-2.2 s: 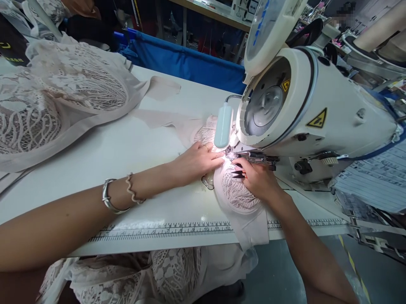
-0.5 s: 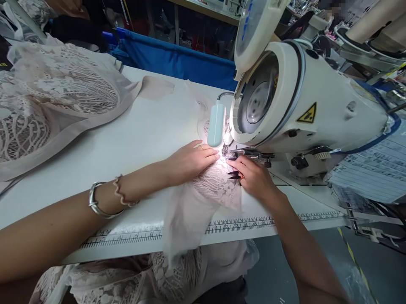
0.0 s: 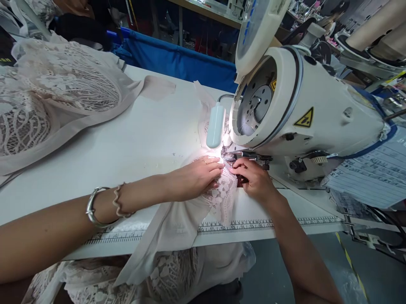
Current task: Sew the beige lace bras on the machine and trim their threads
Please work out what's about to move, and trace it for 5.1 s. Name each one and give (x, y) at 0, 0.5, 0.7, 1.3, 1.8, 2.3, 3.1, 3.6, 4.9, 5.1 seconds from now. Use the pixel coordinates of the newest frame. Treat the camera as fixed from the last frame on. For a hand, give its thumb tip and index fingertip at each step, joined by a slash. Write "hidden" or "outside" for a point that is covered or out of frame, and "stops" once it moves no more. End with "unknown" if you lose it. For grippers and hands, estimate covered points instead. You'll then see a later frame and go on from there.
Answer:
beige lace bra: (211, 184) (200, 174) (195, 172) (194, 158) (197, 153) (196, 150) (192, 147) (191, 147) (186, 127) (189, 127)
black thread snips: (242, 180) (236, 181) (235, 180) (238, 180) (239, 182) (238, 183) (241, 185) (243, 189) (241, 180) (244, 192)
left hand: (218, 180)/(220, 178) (216, 162)/(216, 168) (212, 160)/(212, 168) (219, 183)/(220, 176) (217, 171)/(217, 171) (212, 168)/(217, 171) (215, 171)/(216, 172) (212, 176)/(222, 175) (206, 154)/(202, 142) (174, 144)/(164, 118)
right hand: (244, 174)/(229, 175) (243, 173)/(223, 171) (244, 173)/(222, 169) (236, 170)/(222, 170) (237, 170)/(222, 170) (235, 170)/(222, 172) (230, 173)/(226, 178) (234, 173)/(232, 183) (246, 175)/(235, 178) (247, 188)/(237, 190)

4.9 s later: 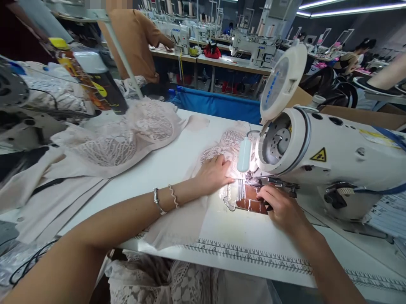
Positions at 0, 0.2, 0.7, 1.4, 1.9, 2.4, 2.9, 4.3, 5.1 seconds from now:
beige lace bra: (132, 139) (132, 139) (121, 133) (224, 229) (225, 227) (225, 237) (222, 227) (253, 220) (251, 231)
black thread snips: (267, 205) (271, 219) (277, 254) (244, 265) (249, 241) (239, 243) (249, 236) (261, 194) (253, 197)
left hand: (232, 177)/(229, 166) (207, 166)/(201, 145) (123, 149)/(115, 153) (188, 197)/(191, 193) (219, 248)/(212, 258) (226, 248)/(205, 260) (216, 222)/(219, 231) (248, 213)/(255, 210) (247, 215)/(245, 196)
right hand: (273, 201)/(261, 202) (274, 215)/(264, 216) (280, 248)/(263, 240) (227, 258)/(219, 276) (236, 231)/(237, 239) (219, 238)/(227, 250) (232, 235)/(242, 250) (258, 193)/(257, 193) (256, 194)/(252, 195)

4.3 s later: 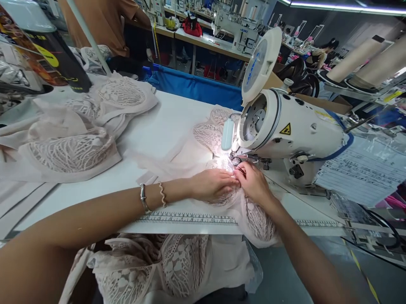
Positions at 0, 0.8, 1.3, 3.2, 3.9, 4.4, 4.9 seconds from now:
beige lace bra: (235, 196) (233, 201) (235, 199) (226, 198) (231, 188) (229, 182) (230, 180)
black thread snips: (242, 172) (234, 176) (230, 179) (238, 198) (238, 183) (241, 181) (242, 180)
left hand: (230, 188)/(236, 186) (229, 190)/(228, 175) (229, 189)/(227, 173) unknown
right hand: (239, 172)/(238, 172) (237, 173)/(234, 175) (238, 173)/(230, 167) (238, 188)/(242, 201) (244, 184)/(231, 168) (243, 180)/(230, 169) (243, 176)/(230, 170)

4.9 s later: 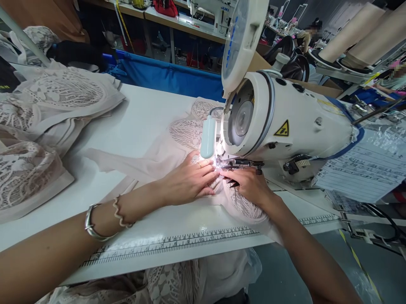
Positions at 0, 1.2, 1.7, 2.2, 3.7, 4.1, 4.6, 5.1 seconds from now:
beige lace bra: (219, 186) (220, 182) (221, 178) (221, 176) (222, 180) stops
black thread snips: (233, 183) (237, 190) (234, 179) (238, 204) (199, 235) (221, 288) outside outside
left hand: (216, 190)/(214, 178) (217, 190)/(216, 176) (214, 178)/(215, 171) (184, 114)/(177, 112) outside/(171, 273) outside outside outside
right hand: (235, 178)/(219, 173) (246, 186)/(223, 178) (236, 178)/(222, 172) (239, 193)/(230, 191) (189, 237)/(191, 245) (202, 285)/(208, 297) outside outside

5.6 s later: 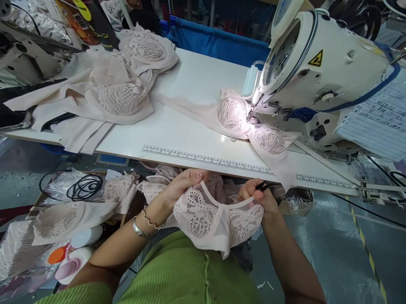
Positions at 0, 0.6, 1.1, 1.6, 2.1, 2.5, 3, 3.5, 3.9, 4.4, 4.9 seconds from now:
beige lace bra: (219, 220) (234, 222) (230, 205) (229, 199) (226, 197) (227, 197) (234, 205) (243, 203) (246, 201) (249, 205) (246, 203)
black thread snips: (262, 187) (297, 219) (256, 212) (277, 208) (278, 197) (284, 194) (263, 201) (285, 195) (282, 194) (278, 194) (262, 189)
left hand: (206, 176)/(193, 189) (232, 165)/(228, 162) (235, 197)/(235, 196) (217, 183)/(212, 183) (210, 178)/(209, 179) (212, 182)/(208, 182) (246, 203)/(240, 207) (241, 192)/(235, 198) (240, 194)/(231, 199) (257, 192)/(254, 196) (257, 190)/(255, 196)
right hand: (257, 194)/(257, 202) (271, 226)/(265, 238) (242, 198)/(237, 205) (261, 203)/(258, 209) (261, 186)/(263, 187) (270, 188)/(272, 196) (245, 198)/(250, 200) (266, 189)/(264, 195) (264, 187)/(275, 193) (269, 184)/(268, 191) (263, 187)/(255, 187)

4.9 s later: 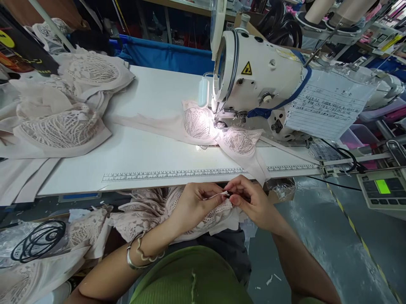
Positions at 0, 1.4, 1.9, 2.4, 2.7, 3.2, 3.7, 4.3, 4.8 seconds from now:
beige lace bra: (214, 215) hidden (187, 218) (168, 211) stops
black thread snips: (231, 194) hidden (216, 205) (235, 133) (235, 136) (228, 139) (226, 140) (227, 135) (225, 141)

